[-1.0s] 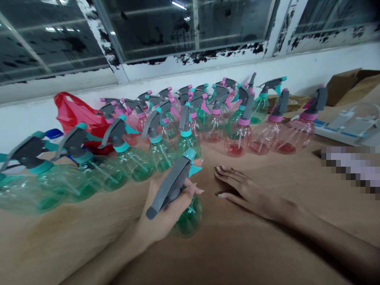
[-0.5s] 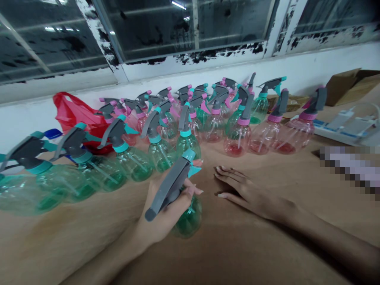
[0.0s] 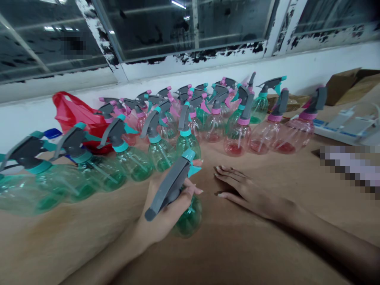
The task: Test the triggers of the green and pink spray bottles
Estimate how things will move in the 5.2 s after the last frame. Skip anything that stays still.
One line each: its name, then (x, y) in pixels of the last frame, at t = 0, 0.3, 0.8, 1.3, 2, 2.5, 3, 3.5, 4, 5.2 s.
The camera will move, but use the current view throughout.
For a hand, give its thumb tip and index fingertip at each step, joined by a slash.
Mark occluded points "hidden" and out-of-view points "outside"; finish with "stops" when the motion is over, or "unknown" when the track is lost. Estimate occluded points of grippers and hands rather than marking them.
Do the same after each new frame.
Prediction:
green spray bottle with grey trigger head: (183, 202) (184, 202) (183, 202) (182, 203) (183, 203) (229, 193) (231, 172) (217, 142) (213, 137) (213, 134)
left hand: (192, 185)/(201, 194) (192, 186)/(201, 194) (194, 186)/(202, 194) (192, 185)/(197, 190) (190, 183)/(189, 160) (260, 183)/(232, 149) (210, 192)/(202, 168) (202, 201)/(202, 183) (203, 202)/(202, 183) (244, 191)/(241, 175)

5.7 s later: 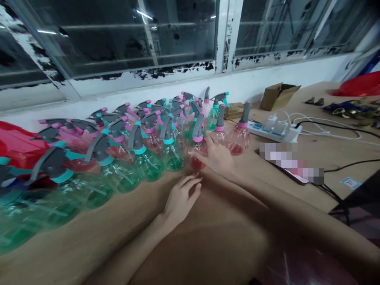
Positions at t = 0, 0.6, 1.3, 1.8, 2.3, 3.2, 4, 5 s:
pink spray bottle with grey trigger head: (198, 147) (175, 204) (135, 230) (134, 232) (134, 232) (131, 237) (133, 235) (134, 235)
left hand: (198, 185)/(202, 181) (179, 205)/(171, 171) (135, 217)/(139, 193) (135, 215)/(141, 196) (134, 214)/(140, 194) (133, 218)/(141, 206) (133, 218)/(144, 204) (134, 219)/(145, 225)
right hand: (192, 152)/(202, 141) (158, 245)/(176, 199) (171, 210)/(170, 197) (175, 210)/(171, 196) (175, 213)/(172, 193) (175, 218)/(172, 193) stops

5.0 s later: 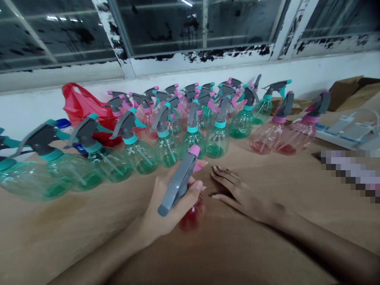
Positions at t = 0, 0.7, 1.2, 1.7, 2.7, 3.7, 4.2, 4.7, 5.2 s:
left hand: (200, 183)/(205, 192) (202, 181)/(203, 183) (199, 180)/(202, 188) (198, 180)/(202, 189) unknown

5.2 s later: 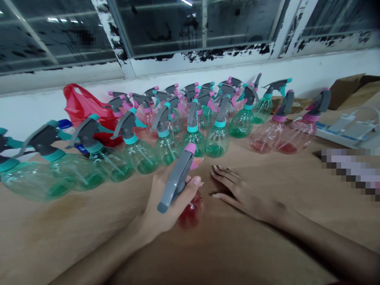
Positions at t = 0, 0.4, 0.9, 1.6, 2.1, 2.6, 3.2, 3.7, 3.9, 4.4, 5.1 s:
pink spray bottle with grey trigger head: (186, 197) (187, 197) (187, 197) (187, 197) (184, 200) (186, 198) (186, 197) (235, 175) (250, 163) (254, 144) (241, 128)
left hand: (198, 177)/(202, 183) (199, 178)/(203, 188) (198, 179)/(203, 188) (197, 178)/(202, 188) (199, 179)/(199, 184) (197, 179)/(203, 188) (197, 177)/(202, 188) (252, 156)/(247, 144) (273, 149)/(266, 135) (241, 168)/(239, 148) (232, 187)/(240, 173)

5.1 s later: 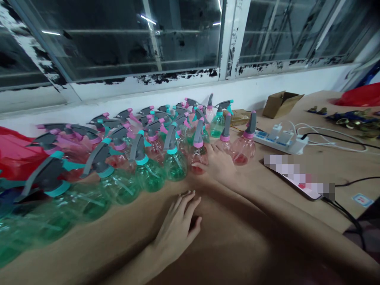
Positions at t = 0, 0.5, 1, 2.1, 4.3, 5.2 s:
pink spray bottle with grey trigger head: (224, 142) (224, 142) (222, 148) (122, 257) (107, 262) (104, 264)
left hand: (195, 217)/(201, 200) (200, 207)/(207, 195) (202, 200)/(208, 193) (121, 239)/(123, 206) (112, 243)/(124, 240) (110, 246)/(115, 247)
right hand: (195, 163)/(202, 146) (228, 147)/(232, 140) (220, 147)/(226, 142) outside/(123, 232) (167, 243)/(164, 217) (168, 243)/(163, 217)

